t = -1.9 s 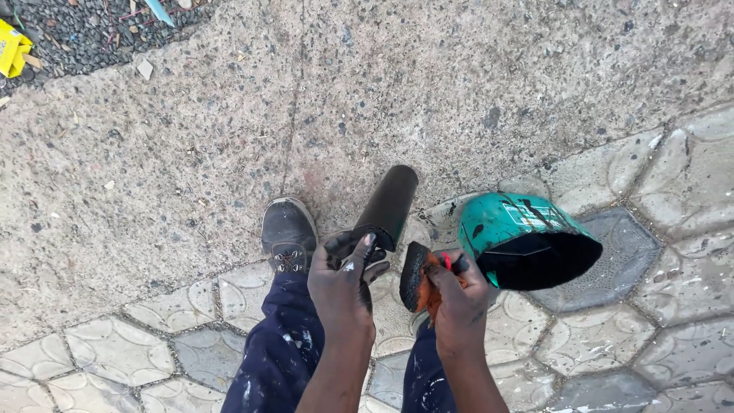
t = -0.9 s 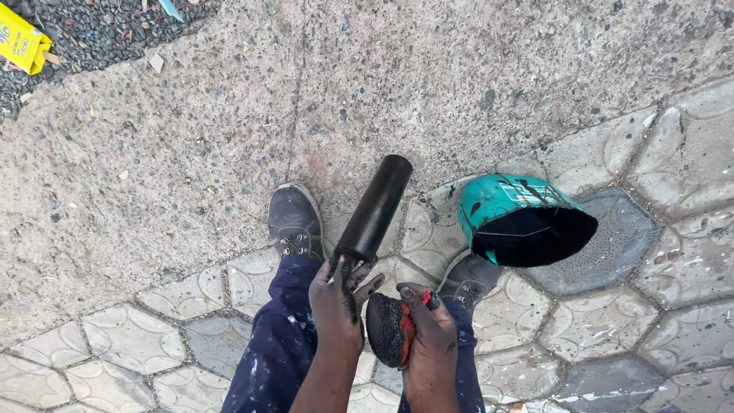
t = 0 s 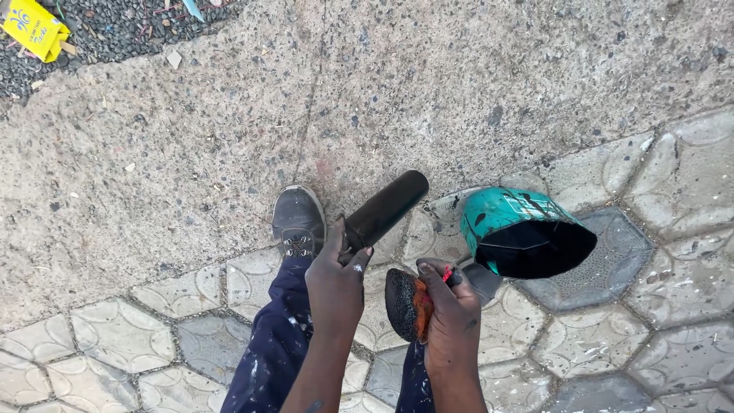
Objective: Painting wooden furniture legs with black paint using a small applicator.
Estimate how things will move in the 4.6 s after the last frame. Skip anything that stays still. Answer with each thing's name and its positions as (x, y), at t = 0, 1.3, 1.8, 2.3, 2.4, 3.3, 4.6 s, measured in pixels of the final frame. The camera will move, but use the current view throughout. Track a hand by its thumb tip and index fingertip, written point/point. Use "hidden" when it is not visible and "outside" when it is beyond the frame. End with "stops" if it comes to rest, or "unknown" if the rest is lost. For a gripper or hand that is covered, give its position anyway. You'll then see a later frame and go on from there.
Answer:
short black painted wooden leg: (383, 211) (360, 200) (438, 180) (696, 314) (710, 318) outside outside
orange cloth paint applicator pad: (408, 305) (450, 298) outside outside outside outside outside
left hand: (365, 256)/(339, 223) (382, 256)/(357, 237) outside/(563, 372) outside outside outside outside
right hand: (426, 269)/(424, 265) (477, 264)/(473, 254) outside outside outside outside outside

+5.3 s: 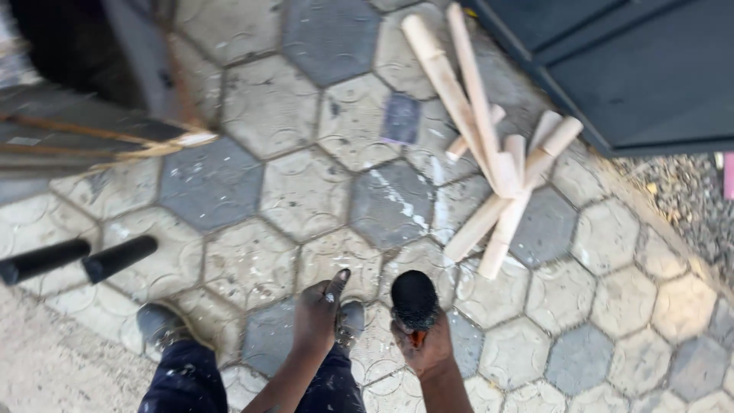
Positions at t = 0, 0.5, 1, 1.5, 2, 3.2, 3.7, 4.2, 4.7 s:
orange cloth paint applicator pad: (414, 302) (554, 348) (570, 335) (504, 319) (528, 327) (540, 291) (312, 226) (264, 264) (297, 292)
short unpainted wooden leg: (514, 158) (514, 158) (514, 158) (514, 158) (521, 248) (437, 269) outside outside (166, 327)
long unpainted wooden leg: (477, 98) (477, 98) (477, 98) (518, 218) (523, 161) stops
left hand: (342, 276)/(338, 311) (495, 312)/(488, 316) (520, 304)/(516, 305) (515, 276)/(511, 280) (500, 276)/(483, 250) (413, 283)/(467, 284) outside/(338, 376) outside/(298, 384) (288, 344)/(314, 326)
right hand: (424, 302)/(408, 300) (576, 346)/(567, 334) (580, 318)/(588, 309) (507, 307)/(503, 286) (538, 318)/(532, 297) (532, 316)/(520, 283) (321, 241)/(304, 239) (268, 277)/(267, 267) (300, 310)/(308, 305)

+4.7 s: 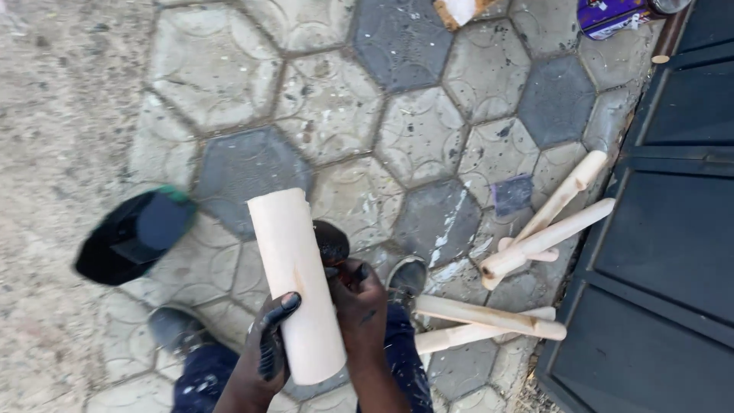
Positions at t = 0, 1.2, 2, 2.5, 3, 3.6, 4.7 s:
orange cloth paint applicator pad: (330, 248) (420, 279) (319, 277) (287, 300) (292, 295) hidden (325, 290)
short unpainted wooden leg: (297, 287) (378, 315) (344, 313) (360, 313) (369, 304) (366, 312) (397, 332)
folded dark sandpaper: (512, 194) (495, 236) (361, 334) (318, 346) (337, 321) (351, 342) (342, 292)
left hand: (289, 301)/(311, 286) (392, 323)/(373, 290) (322, 341)/(289, 314) (325, 347)/(302, 315) (305, 315)/(326, 311) (333, 360)/(300, 317) (359, 353)/(353, 323)
right hand: (327, 274)/(329, 267) (501, 263)/(497, 256) (371, 343)/(384, 317) (332, 354)/(329, 351) (329, 322)/(345, 318) (353, 348)/(358, 327) (351, 297)/(335, 278)

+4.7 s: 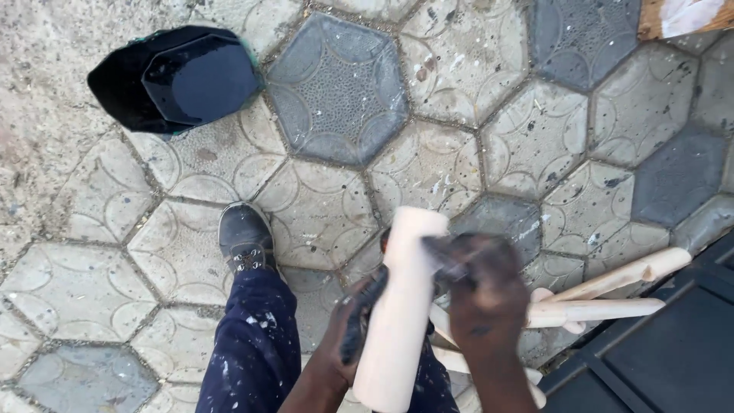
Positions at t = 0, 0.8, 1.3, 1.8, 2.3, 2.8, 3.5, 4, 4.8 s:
orange cloth paint applicator pad: (385, 241) (404, 240) (431, 256) (368, 226) (351, 218) (337, 214) (342, 214) (351, 216) (328, 208)
short unpainted wooden leg: (400, 310) (371, 293) (393, 296) (395, 291) (380, 276) (374, 261) (380, 266) (395, 271) (385, 257)
folded dark sandpaper: (447, 260) (472, 129) (495, 105) stops
left hand: (407, 330)/(402, 291) (346, 263)/(374, 266) (365, 271)/(385, 269) (399, 318)/(377, 261) (354, 250)/(381, 248) (350, 251)/(374, 235) (383, 290)/(362, 240) (387, 258)/(382, 229) (352, 244)/(357, 220)
right hand: (438, 268)/(439, 239) (478, 198)/(479, 207) (435, 222)/(435, 237) (453, 237)/(450, 267) (448, 201)/(432, 221) (471, 217)/(460, 247) (461, 207)/(453, 231) (427, 202)/(423, 226) (420, 210)/(442, 182)

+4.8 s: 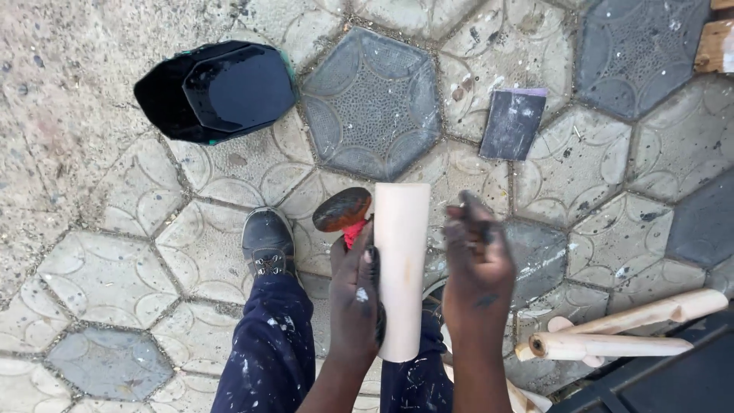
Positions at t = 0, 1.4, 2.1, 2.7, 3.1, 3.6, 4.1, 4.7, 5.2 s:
orange cloth paint applicator pad: (344, 213) (106, 366) (233, 239) (249, 117) (279, 81) (290, 94) (270, 110) (287, 82) (272, 113)
short unpainted wooden leg: (400, 272) outside (7, 254) (44, 150) (54, 102) (88, 155) (76, 151) (87, 165) (55, 152)
left hand: (367, 255)/(372, 228) outside/(204, 403) outside/(1, 305) (18, 176)/(72, 180) (20, 125)/(56, 145) (38, 170)/(94, 183) (41, 144)/(97, 176) (45, 173)/(121, 185) outside/(75, 161)
right hand: (446, 229)/(467, 198) outside/(134, 351) (237, 255)/(223, 215) (247, 131)/(272, 117) (264, 92)/(298, 78) (279, 94)/(304, 96) (294, 95)/(287, 103) (273, 83)/(292, 92) (293, 111)/(285, 106)

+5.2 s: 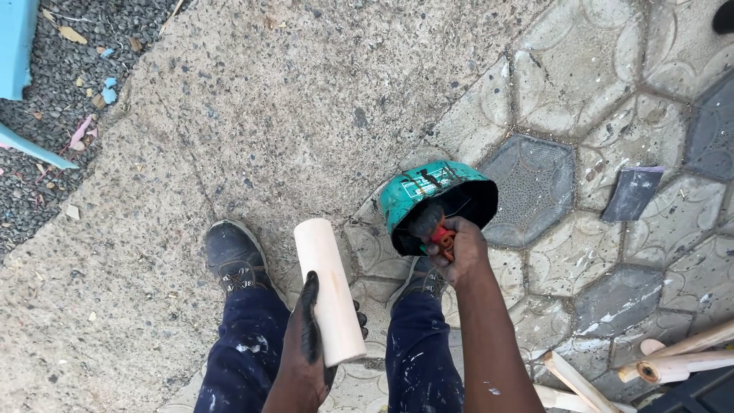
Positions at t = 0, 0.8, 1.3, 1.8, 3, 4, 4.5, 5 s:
orange cloth paint applicator pad: (431, 226) (418, 231) (433, 254) (417, 305) (420, 330) (392, 271) (435, 294) (370, 291)
short unpainted wooden leg: (330, 291) (333, 288) (356, 283) (371, 300) (379, 318) (369, 301) (342, 291) (399, 318)
left hand: (310, 287)/(323, 290) (310, 278)/(326, 288) (363, 336)/(345, 273) (379, 350)/(362, 279) (379, 361)/(366, 300) (377, 353)/(363, 282) (361, 341)/(346, 274) (393, 357)/(381, 305)
right hand: (450, 225)/(442, 221) (438, 218)/(431, 223) (459, 245)/(433, 222) (420, 308)/(412, 297) (416, 330)/(432, 327) (394, 281)/(381, 268) (415, 270)/(411, 273) (345, 305)/(351, 297)

